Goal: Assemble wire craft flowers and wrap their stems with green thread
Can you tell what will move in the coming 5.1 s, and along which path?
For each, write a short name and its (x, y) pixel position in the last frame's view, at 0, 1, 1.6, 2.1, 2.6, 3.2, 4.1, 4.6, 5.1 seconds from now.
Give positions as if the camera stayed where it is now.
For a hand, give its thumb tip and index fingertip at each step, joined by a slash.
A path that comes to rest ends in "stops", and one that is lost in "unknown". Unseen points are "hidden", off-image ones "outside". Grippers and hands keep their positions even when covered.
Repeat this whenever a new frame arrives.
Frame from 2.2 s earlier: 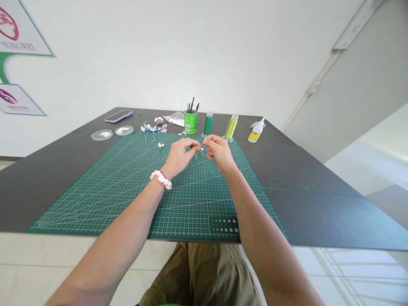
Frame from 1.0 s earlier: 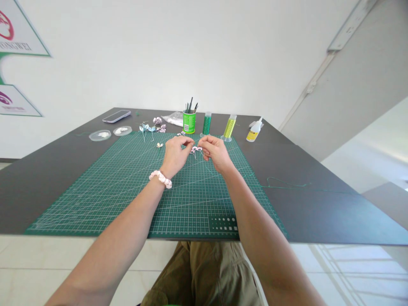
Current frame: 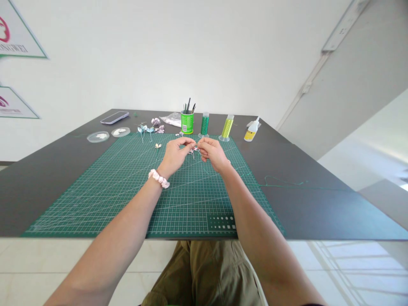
pink loop petal on a wire stem: (196, 144) (194, 146) (199, 147) (194, 145) (191, 144) (196, 146) (195, 144) (189, 148) (183, 159)

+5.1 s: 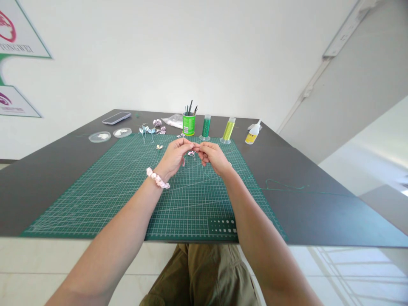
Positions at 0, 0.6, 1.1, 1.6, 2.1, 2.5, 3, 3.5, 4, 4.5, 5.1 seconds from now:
pink loop petal on a wire stem: (184, 161) (185, 161) (185, 162) (187, 159) (191, 153) (200, 145) (207, 139) (210, 138) (216, 136) (199, 146) (185, 165)
left hand: (194, 145)/(192, 148) (196, 146)/(193, 149) (195, 146)/(194, 151) (194, 149)/(198, 148) (202, 158)/(198, 159) (203, 165)/(198, 167) (197, 145)/(198, 165) (200, 157)/(198, 165) (193, 144)/(179, 159) (185, 139)/(186, 144) (195, 148)/(194, 151)
right hand: (197, 148)/(198, 152) (196, 144)/(196, 146) (195, 146)/(196, 148) (198, 142)/(200, 145) (201, 138)/(204, 142) (209, 136)/(212, 139) (213, 136)/(218, 137) (216, 138)/(220, 137) (219, 136)/(224, 137) (210, 135)/(214, 139) (192, 147)/(195, 151)

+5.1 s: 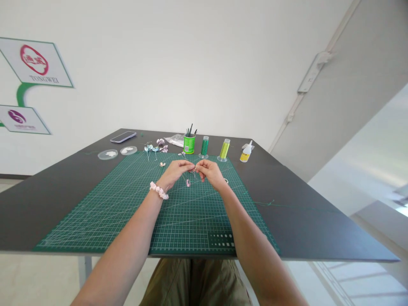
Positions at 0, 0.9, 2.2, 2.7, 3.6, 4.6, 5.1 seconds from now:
pink loop petal on a wire stem: (188, 182) (190, 184) (189, 188) (189, 190) (191, 192) (193, 190) (192, 188)
length of green thread: (256, 202) (257, 201) (249, 196) stops

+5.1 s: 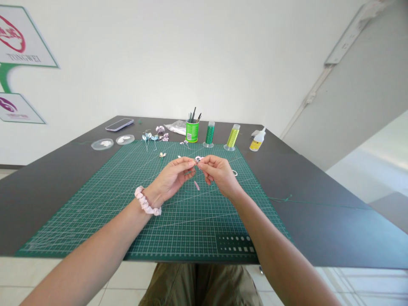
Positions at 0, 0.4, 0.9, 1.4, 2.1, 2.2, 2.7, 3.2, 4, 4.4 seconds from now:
pink loop petal on a wire stem: (196, 184) (194, 185) (192, 187) (194, 185) (195, 186) (195, 186) (182, 187) (179, 185) (181, 187) (182, 187)
left hand: (197, 163)/(194, 164) (196, 164)/(194, 166) (197, 165)/(193, 168) (198, 167)/(195, 168) (197, 165)/(193, 167) (197, 165)/(193, 168) (199, 172)/(196, 177) (197, 174)/(196, 178) (198, 168)/(196, 172) (197, 168)/(195, 174)

